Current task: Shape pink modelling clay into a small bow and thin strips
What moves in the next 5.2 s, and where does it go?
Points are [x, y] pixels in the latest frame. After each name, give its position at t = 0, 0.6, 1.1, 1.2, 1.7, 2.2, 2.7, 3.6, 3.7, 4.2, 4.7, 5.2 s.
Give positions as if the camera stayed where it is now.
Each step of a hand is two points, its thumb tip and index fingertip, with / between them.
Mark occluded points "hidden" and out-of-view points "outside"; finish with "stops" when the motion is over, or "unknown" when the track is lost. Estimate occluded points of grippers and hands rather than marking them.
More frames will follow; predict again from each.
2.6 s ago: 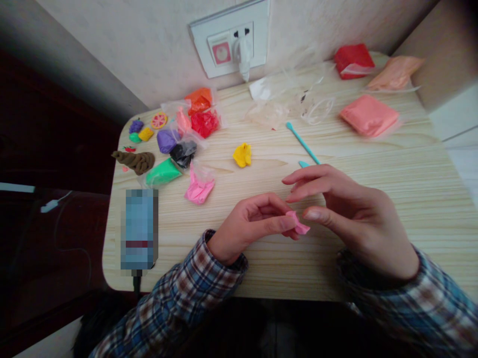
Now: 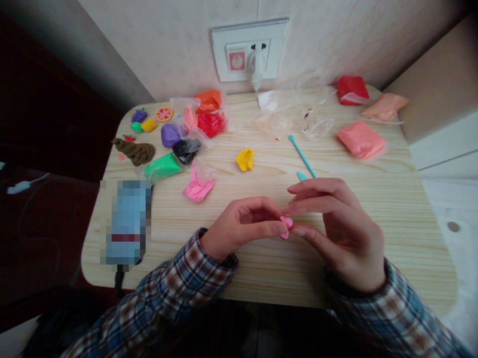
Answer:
small piece of pink clay: [286, 227] [285, 233] [282, 216] [281, 216] [281, 219] [283, 221] [280, 216] [263, 206] stops
teal plastic clay knife: [302, 177] [302, 177] [302, 177] [302, 177] [302, 177] [302, 177] [302, 177] [321, 198] [314, 202] [301, 206] [289, 214] [284, 217]
left hand: [295, 230]/[287, 227] [298, 229]/[286, 230] [291, 218]/[288, 212] [293, 220]/[286, 216] [293, 221]/[282, 225] [295, 219]/[286, 226] [287, 214]/[282, 207] [268, 209]/[269, 205] [266, 209]/[268, 205] [263, 203]/[265, 204] stops
right hand: [291, 228]/[285, 218] [294, 223]/[286, 224] [286, 228]/[290, 221] [288, 226]/[290, 223] [295, 229]/[296, 224] [286, 228]/[284, 214] [290, 223]/[288, 217] [324, 202]/[327, 199] [319, 205]/[321, 205] [301, 214]/[302, 212] [296, 221]/[291, 230] [288, 227]/[281, 236]

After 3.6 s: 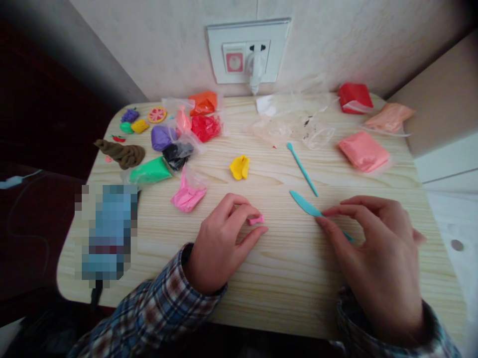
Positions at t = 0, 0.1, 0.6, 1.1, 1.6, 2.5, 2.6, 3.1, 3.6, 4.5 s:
teal plastic clay knife: [320, 215] [312, 219] [298, 225] [284, 234] [278, 236] [290, 233] [291, 234] [292, 234] [292, 235] [280, 239]
left hand: [262, 224]/[262, 219] [259, 224]/[262, 220] [257, 216]/[259, 217] [258, 215]/[260, 216] [257, 215]/[260, 219] [255, 223]/[255, 202] [252, 226]/[259, 193] [267, 227]/[256, 219] [256, 224]/[257, 222] [258, 217]/[261, 221]
right hand: [323, 218]/[326, 215] [317, 222]/[319, 221] [297, 231]/[298, 229] [292, 240]/[286, 249] [283, 245]/[274, 255] [294, 237]/[289, 247] [293, 237]/[289, 247] [294, 240]/[290, 244] [294, 242]/[291, 247] [283, 242]/[279, 253]

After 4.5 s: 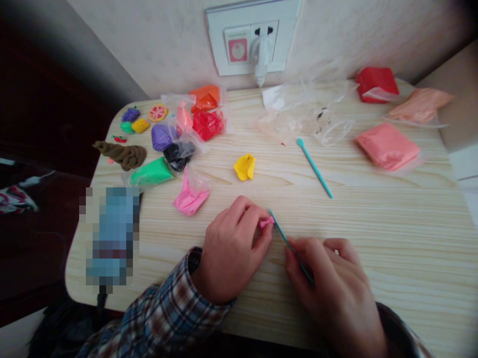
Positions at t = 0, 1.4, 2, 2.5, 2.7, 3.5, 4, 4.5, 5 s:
small piece of pink clay: [267, 221] [265, 222] [255, 220] [255, 219] [255, 220] [254, 220] [254, 220] [254, 221] [253, 217]
teal plastic clay knife: [291, 248] [303, 239] [301, 237] [305, 230] [305, 230] [299, 232] [300, 231] [299, 231] [305, 228]
left hand: [266, 221]/[268, 225] [267, 230]/[269, 212] [256, 226]/[256, 212] [252, 225]/[255, 214] [253, 225]/[255, 213] [251, 224]/[257, 214] [251, 223]/[255, 214] [252, 225]/[257, 214] [258, 229]/[250, 210]
right hand: [293, 250]/[289, 262] [304, 241]/[304, 251] [301, 242]/[298, 241] [305, 238]/[302, 233] [305, 237]/[301, 233] [305, 237]/[295, 234] [305, 237]/[298, 235] [304, 236]/[297, 234] [307, 233]/[299, 234]

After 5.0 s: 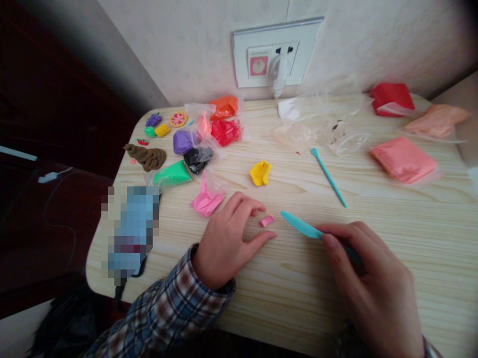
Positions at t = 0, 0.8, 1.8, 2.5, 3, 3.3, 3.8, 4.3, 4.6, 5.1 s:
small piece of pink clay: [267, 221] [271, 231] [275, 232] [271, 232] [261, 230] stops
teal plastic clay knife: [320, 235] [322, 236] [322, 235] [310, 242] [302, 240] [299, 238] [295, 237] stops
left hand: [271, 233]/[265, 214] [275, 233]/[274, 223] [274, 231]/[277, 222] [271, 234]/[271, 227] [263, 227]/[255, 231] [263, 230]/[254, 236] [262, 227]/[254, 232] [263, 228]/[255, 239] [264, 229]/[253, 239] [265, 229]/[259, 233]
right hand: [322, 240]/[314, 240] [324, 240]/[314, 233] [325, 241]/[315, 232] [314, 243]/[318, 249] [303, 242]/[308, 247] [299, 239]/[304, 244] [297, 240]/[297, 238] [296, 236]/[297, 240] stops

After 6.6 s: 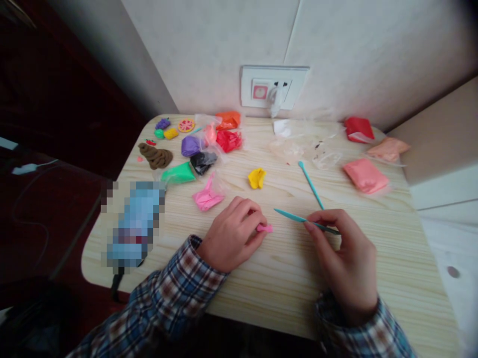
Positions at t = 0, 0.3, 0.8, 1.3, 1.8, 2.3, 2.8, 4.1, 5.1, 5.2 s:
teal plastic clay knife: [306, 221] [306, 221] [296, 227] [296, 228] [287, 242] [288, 241] [294, 240] [294, 246] [305, 243] [302, 246]
left hand: [267, 229]/[266, 230] [265, 228]/[264, 230] [266, 227]/[264, 229] [265, 230]/[265, 226] [241, 237]/[267, 228] [238, 235]/[262, 229] [239, 237]/[263, 231] [248, 237]/[260, 233] [263, 233]/[261, 233] [263, 233]/[262, 233]
right hand: [308, 224]/[308, 225] [308, 224]/[308, 224] [302, 229]/[298, 229] [303, 234]/[299, 235] [295, 244]/[289, 247] [296, 244]/[289, 250] [300, 242]/[297, 247] [301, 249]/[295, 252] [308, 249]/[305, 248] [303, 251]/[302, 249]

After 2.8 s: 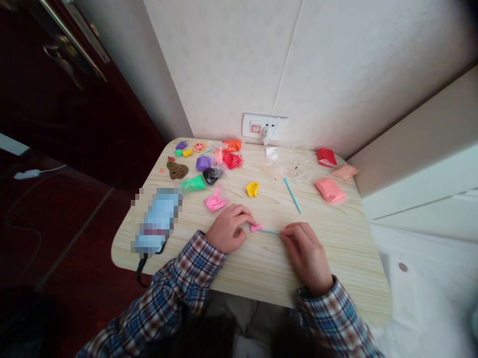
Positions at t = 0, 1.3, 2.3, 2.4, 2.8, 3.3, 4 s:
teal plastic clay knife: [280, 234] [280, 239] [288, 237] [286, 239] [269, 244] [268, 240] [265, 243]
left hand: [240, 231]/[257, 228] [246, 232]/[255, 229] [257, 229]/[256, 229] stops
right hand: [284, 236]/[282, 239] [285, 240]/[281, 243] [290, 241]/[288, 241] [287, 242]/[286, 242] [271, 245]/[270, 251] [271, 242]/[268, 247] [271, 241]/[268, 249]

